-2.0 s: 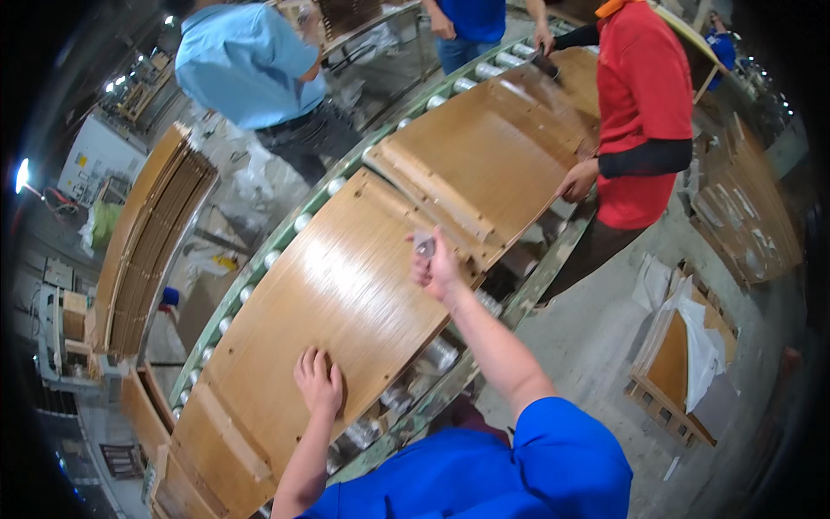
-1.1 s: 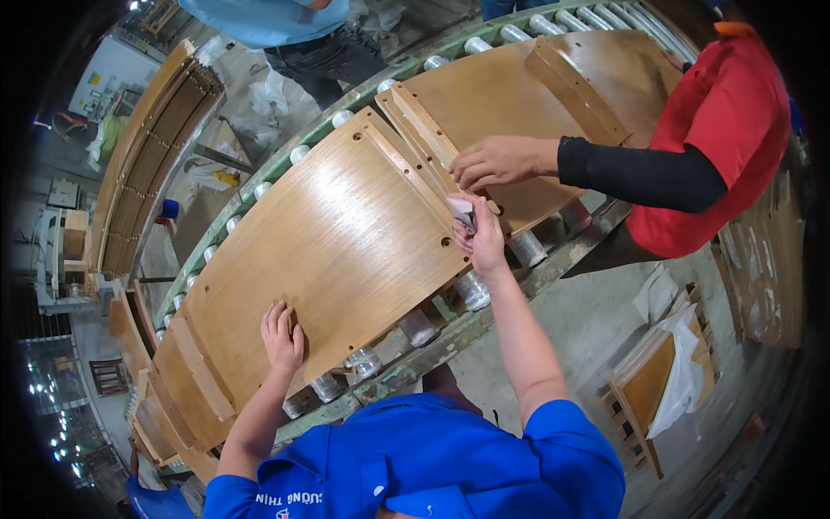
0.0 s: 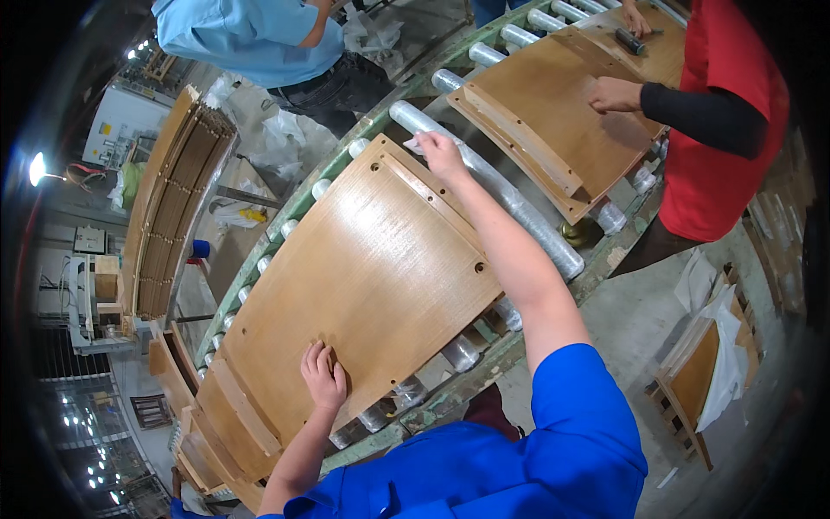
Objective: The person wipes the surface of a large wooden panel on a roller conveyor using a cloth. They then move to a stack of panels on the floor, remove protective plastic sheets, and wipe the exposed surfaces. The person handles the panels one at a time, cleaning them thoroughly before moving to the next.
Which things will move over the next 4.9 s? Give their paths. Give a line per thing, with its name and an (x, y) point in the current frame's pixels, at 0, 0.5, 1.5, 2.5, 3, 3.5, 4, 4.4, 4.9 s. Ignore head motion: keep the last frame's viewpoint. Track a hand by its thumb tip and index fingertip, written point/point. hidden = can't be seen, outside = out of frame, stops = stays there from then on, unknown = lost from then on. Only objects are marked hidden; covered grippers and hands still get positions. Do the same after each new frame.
small folded white cloth: (414, 144) (383, 153) (499, 256) (378, 139) (386, 145) (433, 180) (447, 189) (503, 236) (510, 248)
right hand: (416, 132)/(414, 139) (379, 150)/(390, 154) (501, 243)/(506, 248) (369, 131)/(383, 134) (378, 135)/(394, 139) (427, 171)/(442, 177) (440, 178)/(455, 185) (497, 221)/(510, 229) (507, 237)/(518, 241)

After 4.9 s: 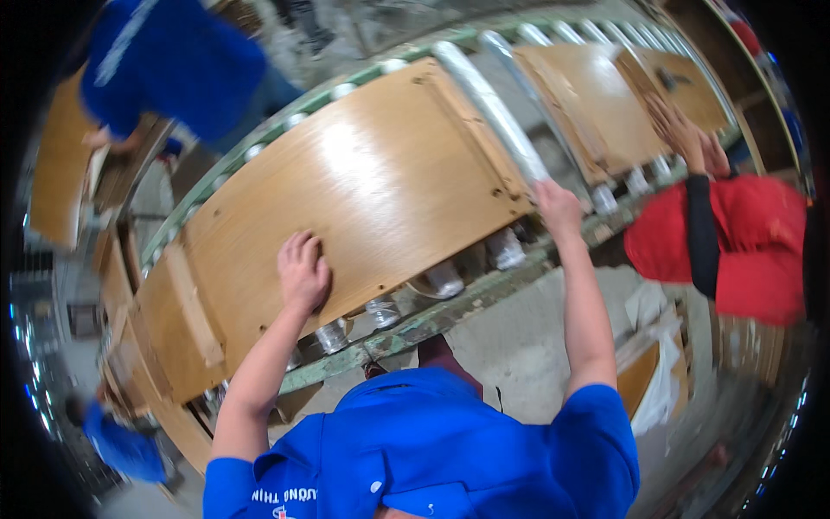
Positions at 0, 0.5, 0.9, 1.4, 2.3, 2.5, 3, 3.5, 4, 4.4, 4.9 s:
small folded white cloth: (534, 193) (372, 239) (225, 270) (184, 236) (229, 350) (222, 304) (193, 230) (195, 229) (215, 289) (231, 329) (235, 340)
left hand: (322, 259)/(317, 239) (292, 354)/(292, 345) (194, 343)/(182, 331) stops
right hand: (538, 181)/(542, 190) (381, 244)/(363, 230) (221, 256)/(224, 261) (177, 233)/(189, 229) (225, 344)/(234, 345) (216, 300)/(223, 300) (185, 225)/(197, 222) (187, 225)/(201, 222) (206, 282)/(220, 280) (223, 322)/(235, 321) (230, 336)/(242, 334)

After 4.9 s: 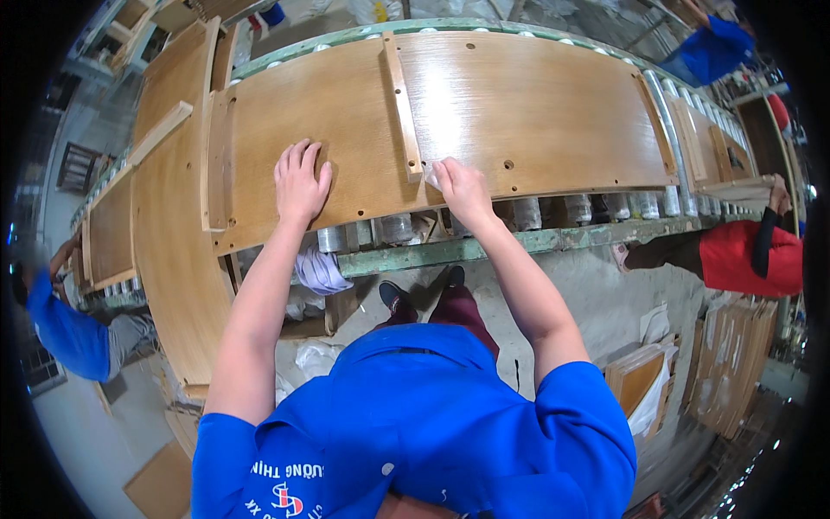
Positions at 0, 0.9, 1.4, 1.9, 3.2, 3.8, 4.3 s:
small folded white cloth: (432, 175) (198, 211) (213, 237) (213, 204) (222, 88) (230, 82) (205, 208)
left hand: (327, 164)/(317, 143) (346, 163)/(330, 142) (346, 161)/(336, 140) (348, 162)/(337, 140) (362, 174)/(354, 150) (361, 171)/(356, 152) (352, 165)/(354, 150)
right hand: (437, 164)/(443, 173) (191, 205)/(196, 207) (205, 241)/(213, 228) (207, 209)/(216, 198) (210, 89)/(224, 79) (216, 84)/(230, 74) (198, 212)/(210, 203)

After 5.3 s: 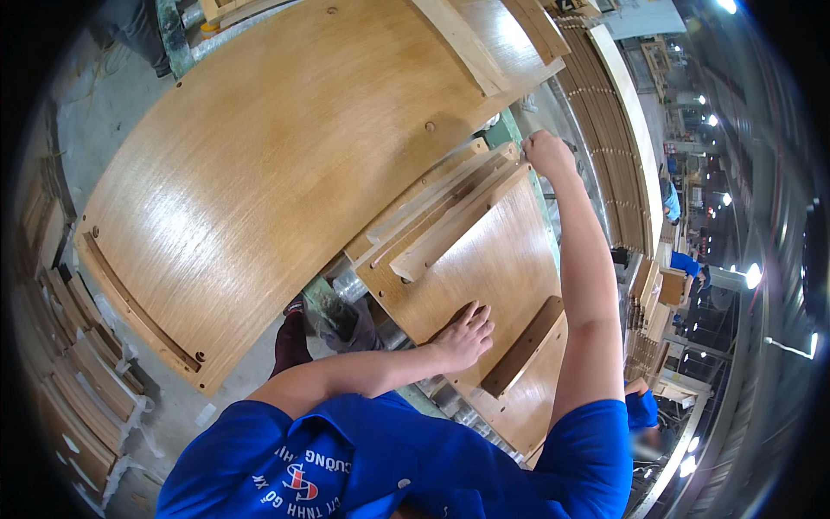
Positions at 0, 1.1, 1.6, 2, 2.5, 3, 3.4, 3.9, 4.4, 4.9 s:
small folded white cloth: (525, 148) (395, 286) (379, 260) (396, 288) (416, 315) (461, 375) (458, 374) (480, 406) (490, 411) (501, 426)
left hand: (481, 350)/(485, 335) (264, 401)/(265, 394) (249, 381)/(247, 374) (236, 368)/(235, 364) (244, 363)/(242, 359) (261, 359)/(259, 353) (266, 358)/(263, 352) (280, 364)/(277, 359) (309, 375)/(305, 368) (333, 386)/(328, 380)
right hand: (526, 138)/(533, 147) (414, 288)/(401, 275) (387, 263)/(384, 256) (404, 285)/(400, 279) (425, 315)/(422, 313) (468, 374)/(463, 370) (468, 375)/(462, 372) (489, 405)/(484, 402) (500, 413)/(492, 412) (509, 427)/(502, 425)

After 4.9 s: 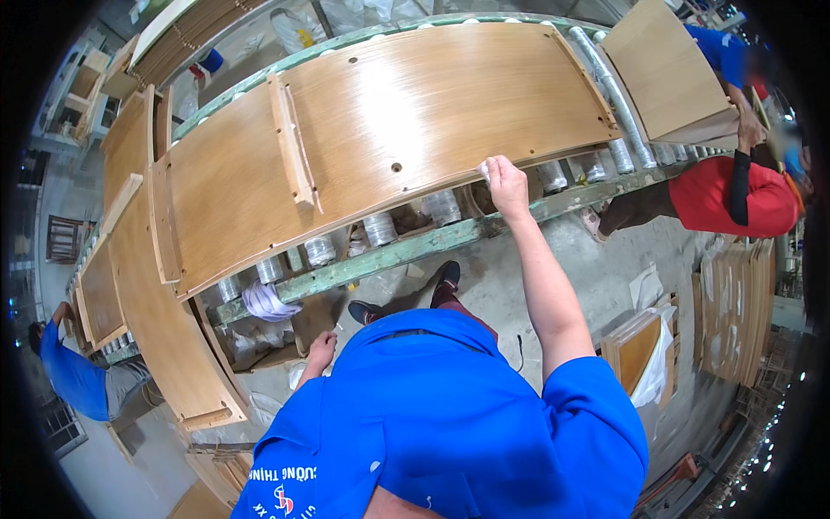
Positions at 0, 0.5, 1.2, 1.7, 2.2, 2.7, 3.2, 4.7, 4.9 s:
small folded white cloth: (484, 169) (539, 153) (598, 141) (611, 140) (578, 126) (401, 158) (300, 272) (313, 486) (294, 471)
left hand: (335, 334)/(336, 333) (362, 319)/(361, 317) (376, 309)/(375, 309) (390, 302)/(387, 303) (373, 321)/(374, 319) (373, 395)/(375, 392) (368, 410)/(370, 404) (400, 495)/(398, 490) (392, 495)/(392, 492)
right hand: (489, 157)/(490, 165) (545, 144)/(543, 151) (606, 133)/(602, 137) (619, 132)/(617, 137) (584, 127)/(575, 117) (413, 159)/(391, 153) (297, 262)/(298, 273) (302, 484)/(302, 487) (287, 469)/(287, 472)

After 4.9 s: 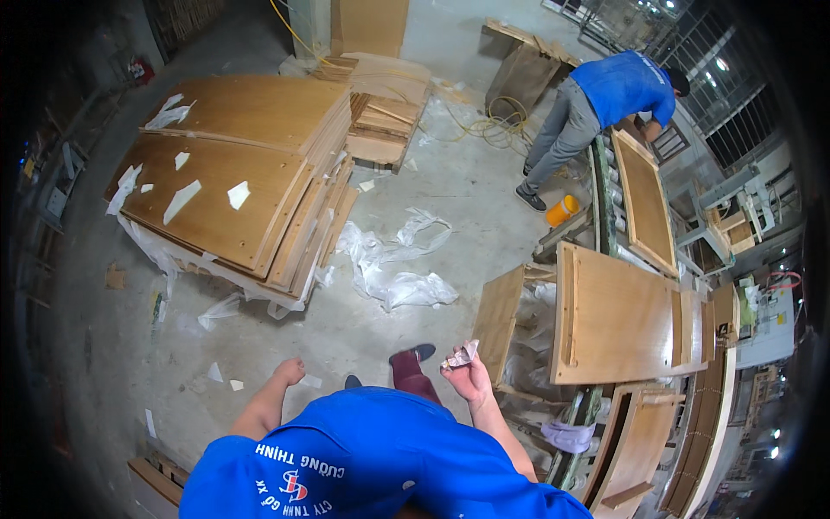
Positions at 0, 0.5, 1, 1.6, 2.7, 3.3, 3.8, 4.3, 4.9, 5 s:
small folded white cloth: (463, 354) (466, 302) (453, 312) (453, 305) (460, 312) (447, 312) (453, 317) (476, 415) (504, 373) (496, 361)
crumpled white plastic wrap: (393, 266) (393, 266) (393, 266) (417, 261) (424, 281) (371, 288) (349, 259) (503, 316) hidden hidden
left hand: (308, 369)/(307, 363) (357, 302)/(354, 287) (368, 246)/(359, 230) (402, 248)/(407, 241) (416, 272)/(423, 269) (352, 290)/(354, 288) (346, 251)/(339, 238) (518, 325)/(522, 317) (395, 332)/(398, 329) (371, 331)/(373, 326)
right hand: (470, 347)/(466, 342) (467, 296)/(465, 294) (458, 306)/(454, 306) (457, 304)/(454, 302) (467, 310)/(461, 310) (453, 307)/(447, 308) (460, 312)/(451, 313) (481, 408)/(477, 407) (507, 365)/(504, 362) (498, 351)/(494, 348)

